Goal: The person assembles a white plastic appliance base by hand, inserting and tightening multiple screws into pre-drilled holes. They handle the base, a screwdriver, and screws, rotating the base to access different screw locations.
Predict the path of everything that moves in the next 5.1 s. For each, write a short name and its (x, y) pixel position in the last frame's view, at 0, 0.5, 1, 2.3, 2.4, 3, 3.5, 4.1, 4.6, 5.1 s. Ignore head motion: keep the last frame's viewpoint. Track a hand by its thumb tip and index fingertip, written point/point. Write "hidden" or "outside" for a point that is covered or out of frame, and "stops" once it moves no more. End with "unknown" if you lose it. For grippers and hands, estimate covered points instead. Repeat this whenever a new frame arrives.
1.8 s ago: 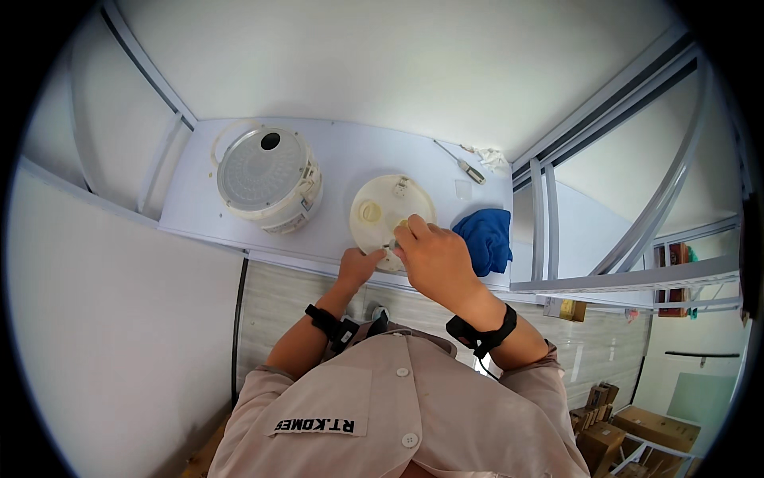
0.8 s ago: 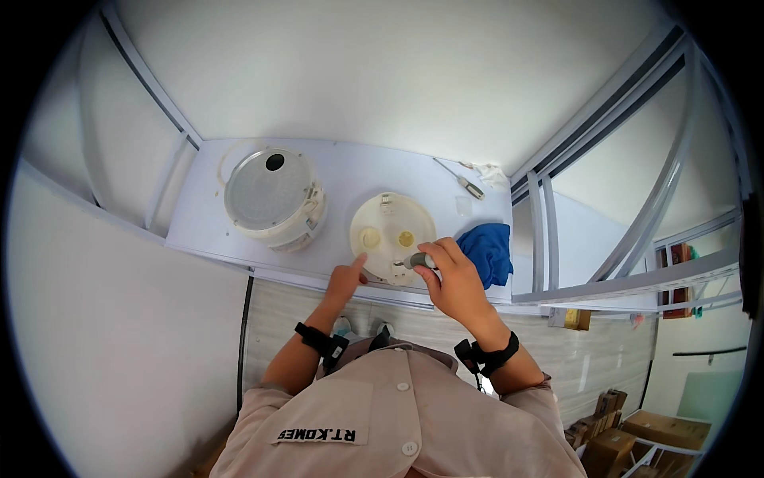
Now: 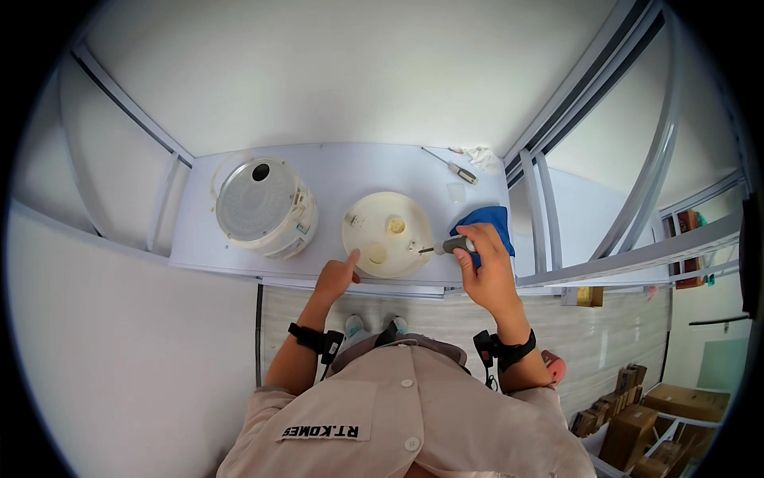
gray and white handled screwdriver: (452, 245) (456, 241) (458, 238) (478, 242) (479, 243) (471, 253) (467, 254) (455, 260) (447, 251) (432, 251)
left hand: (357, 252)/(354, 280) (351, 246)/(346, 266) (350, 246)/(349, 266) (414, 254)/(403, 262) (415, 255)/(402, 262) (421, 262)/(400, 266) (419, 266)/(400, 269) (423, 274)/(404, 275) (414, 269)/(400, 269) (405, 275)/(392, 260)
right hand: (459, 250)/(460, 230) (464, 246)/(467, 227) (468, 241)/(471, 224) (500, 247)/(505, 228) (500, 247)/(505, 228) (485, 254)/(492, 235) (482, 255)/(483, 235) (462, 269)/(459, 241) (451, 255)/(459, 228) (437, 255)/(443, 233)

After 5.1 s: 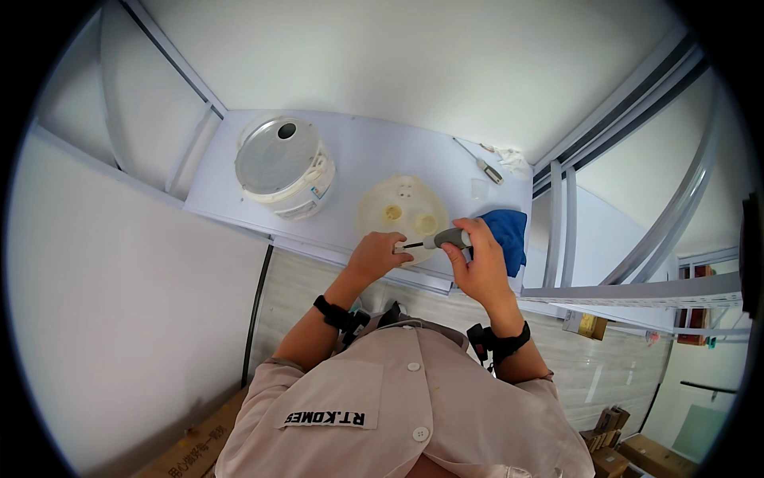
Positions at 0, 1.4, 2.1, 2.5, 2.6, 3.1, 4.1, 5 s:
gray and white handled screwdriver: (442, 239) (431, 245) (429, 246) (438, 243) (438, 243) (445, 255) (437, 247) (436, 245)
right hand: (447, 244)/(456, 223) (431, 253)/(440, 231) (426, 245)/(444, 223) (449, 247)/(456, 226) (445, 249)/(452, 226) (445, 257)/(462, 235) (442, 257)/(456, 234) (441, 252)/(452, 230)

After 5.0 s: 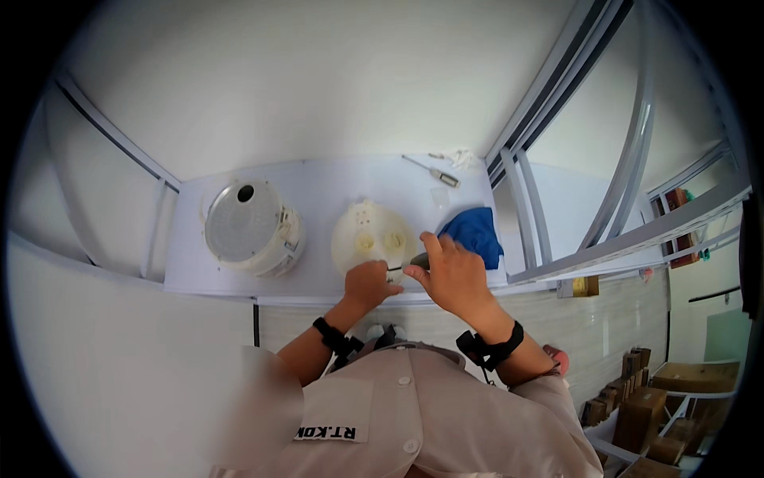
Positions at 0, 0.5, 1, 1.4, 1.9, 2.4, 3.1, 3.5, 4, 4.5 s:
gray and white handled screwdriver: (415, 263) (410, 264) (411, 264) (417, 259) (439, 254) (440, 248) (432, 255) (430, 254) (426, 262) (420, 261)
small metal screw: hidden hidden hidden hidden hidden (382, 242) (380, 258) (381, 257) (383, 267) hidden
left hand: (399, 290)/(381, 277) (400, 290)/(382, 276) (400, 291)/(382, 278) (401, 294)/(383, 276) (384, 263)/(386, 257) (384, 253)/(381, 250) (392, 262)/(381, 252) (392, 263)/(381, 254) (391, 271)/(387, 261) (393, 274)/(390, 264)
right hand: (422, 268)/(426, 245) (416, 269)/(424, 256) (416, 262)/(428, 254) (414, 263)/(426, 249) (447, 257)/(456, 245) (448, 255)/(457, 242) (441, 256)/(450, 244) (439, 254)/(448, 243) (446, 272)/(444, 253) (431, 266)/(440, 245)

